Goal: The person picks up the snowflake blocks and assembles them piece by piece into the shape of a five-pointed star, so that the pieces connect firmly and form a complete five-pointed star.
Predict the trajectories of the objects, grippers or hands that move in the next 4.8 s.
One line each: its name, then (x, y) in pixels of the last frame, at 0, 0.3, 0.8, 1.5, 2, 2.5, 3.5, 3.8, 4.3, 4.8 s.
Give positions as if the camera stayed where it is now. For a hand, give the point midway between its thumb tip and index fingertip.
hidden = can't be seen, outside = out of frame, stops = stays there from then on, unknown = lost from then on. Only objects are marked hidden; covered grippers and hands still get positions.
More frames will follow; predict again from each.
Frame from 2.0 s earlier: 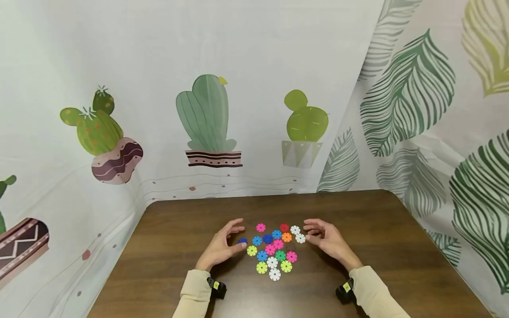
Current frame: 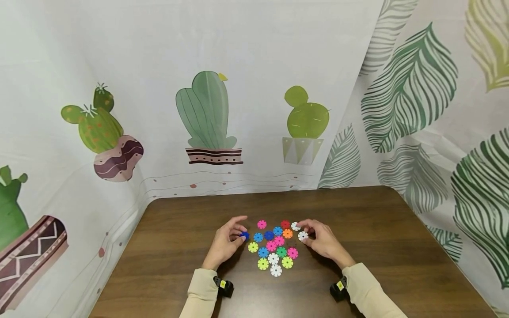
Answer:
dark blue snowflake block: (245, 236) (247, 232) (255, 224) (268, 221) (271, 222) (271, 226) (266, 217) stops
white snowflake block: (303, 236) (301, 231) (294, 225) (281, 219) (282, 219) (279, 223) (273, 213) stops
left hand: (246, 229) (248, 226) (255, 219) (265, 212) (269, 212) (270, 217) (265, 210) (260, 208) (262, 208) (265, 213)
right hand: (302, 234) (302, 231) (294, 222) (282, 218) (282, 218) (281, 223) (286, 223) (295, 224) stops

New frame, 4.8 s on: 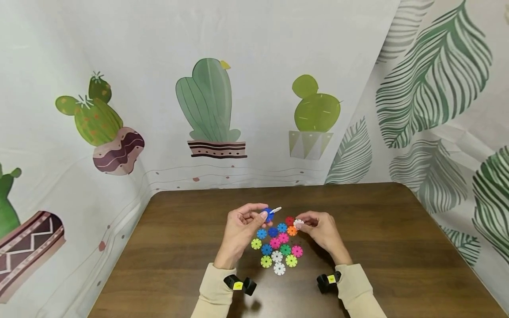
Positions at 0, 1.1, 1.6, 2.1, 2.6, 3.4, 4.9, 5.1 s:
dark blue snowflake block: (268, 215) (274, 215) (277, 214) (276, 213) (276, 213) (280, 220) (276, 217) (280, 220)
white snowflake block: (276, 210) (281, 211) (282, 207) (283, 207) (282, 207) (288, 215) (291, 214) (288, 217)
white snowflake block: (298, 223) (285, 217) (284, 214) (286, 213) (287, 212) (286, 225) (282, 221) (286, 224)
left hand: (269, 212) (274, 214) (276, 213) stops
right hand: (298, 223) (288, 218) (286, 219) (287, 217) (287, 217) (293, 216) (295, 215) (291, 218)

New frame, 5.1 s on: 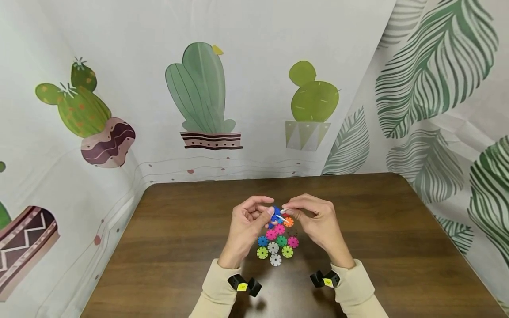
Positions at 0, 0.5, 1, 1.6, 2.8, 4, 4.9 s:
dark blue snowflake block: (276, 214) (277, 215) (277, 215) (303, 214) hidden hidden hidden
white snowflake block: (284, 210) (284, 212) (284, 212) (310, 212) hidden hidden hidden
white snowflake block: (282, 219) (284, 220) (284, 220) (311, 219) hidden hidden hidden
yellow-green snowflake block: (254, 237) (254, 237) (254, 237) (254, 237) (252, 235) (265, 223) (276, 218)
pink snowflake block: (293, 242) (293, 242) (293, 242) (293, 242) (293, 241) (291, 235) (289, 218)
left hand: (274, 206) (276, 208) (277, 208) (257, 210) (253, 237) (267, 224) (278, 217)
right hand: (287, 211) (286, 213) (286, 213) (311, 213) (296, 237) (291, 237) (291, 222)

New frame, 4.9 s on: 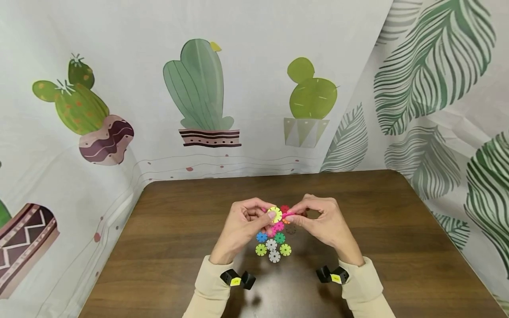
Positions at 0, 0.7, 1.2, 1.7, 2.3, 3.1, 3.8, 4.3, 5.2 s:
pink snowflake block: (287, 215) (287, 213) (286, 213) (286, 211) (280, 202) (280, 201) (277, 200) (278, 201) (283, 205)
brown snowflake block: (291, 229) (291, 229) (291, 229) (291, 229) (291, 229) (292, 227) (284, 208) stops
right hand: (290, 219) (289, 219) (288, 220) (286, 214) (293, 229) (294, 231) (287, 212) stops

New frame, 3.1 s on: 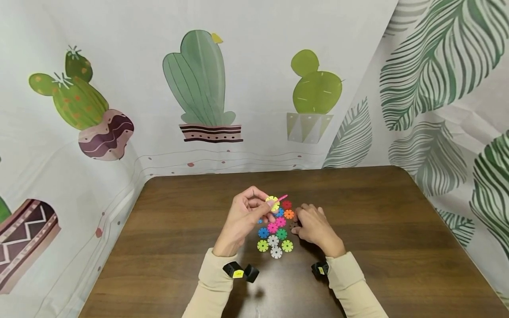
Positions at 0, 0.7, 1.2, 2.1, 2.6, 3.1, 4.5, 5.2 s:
yellow-green snowflake block: (272, 204) (272, 205) (273, 206) (278, 209) (280, 208) (296, 205) (335, 213) (335, 213)
pink snowflake block: (283, 198) (280, 197) (281, 198) (286, 202) (288, 202) (303, 197) (339, 205) (339, 205)
brown snowflake block: (295, 224) (287, 206) (286, 206) (288, 209) (289, 208) (306, 202) (342, 211) (342, 211)
left hand: (273, 203) (272, 205) (272, 206) (277, 210) (278, 210) (272, 202) (262, 219) (262, 219)
right hand: (296, 228) (290, 209) (289, 210) (290, 213) (291, 212) (307, 205) (301, 233) (291, 248)

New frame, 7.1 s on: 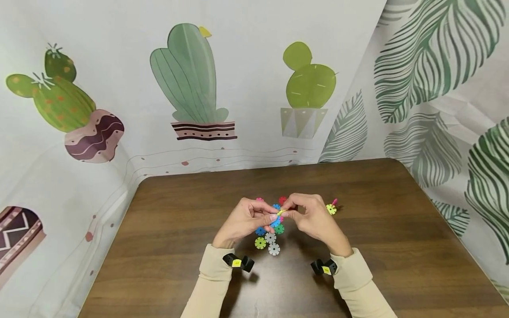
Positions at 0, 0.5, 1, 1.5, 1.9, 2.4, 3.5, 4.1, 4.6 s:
light blue snowflake block: (275, 221) (275, 222) (275, 223) (276, 223) (280, 213) (275, 211) (265, 203) stops
yellow-green snowflake block: (280, 213) (280, 215) (281, 217) (280, 217) (285, 205) (282, 205) (269, 194) stops
green snowflake block: (279, 230) (279, 230) (279, 230) (279, 230) (279, 230) (279, 230) hidden (286, 238) (286, 236)
left hand: (279, 218) (280, 218) (280, 218) (281, 217) (284, 212) (282, 212) (268, 200) stops
right hand: (283, 216) (284, 218) (285, 219) (288, 218) (286, 207) (282, 205) (276, 228) (282, 232) (285, 220)

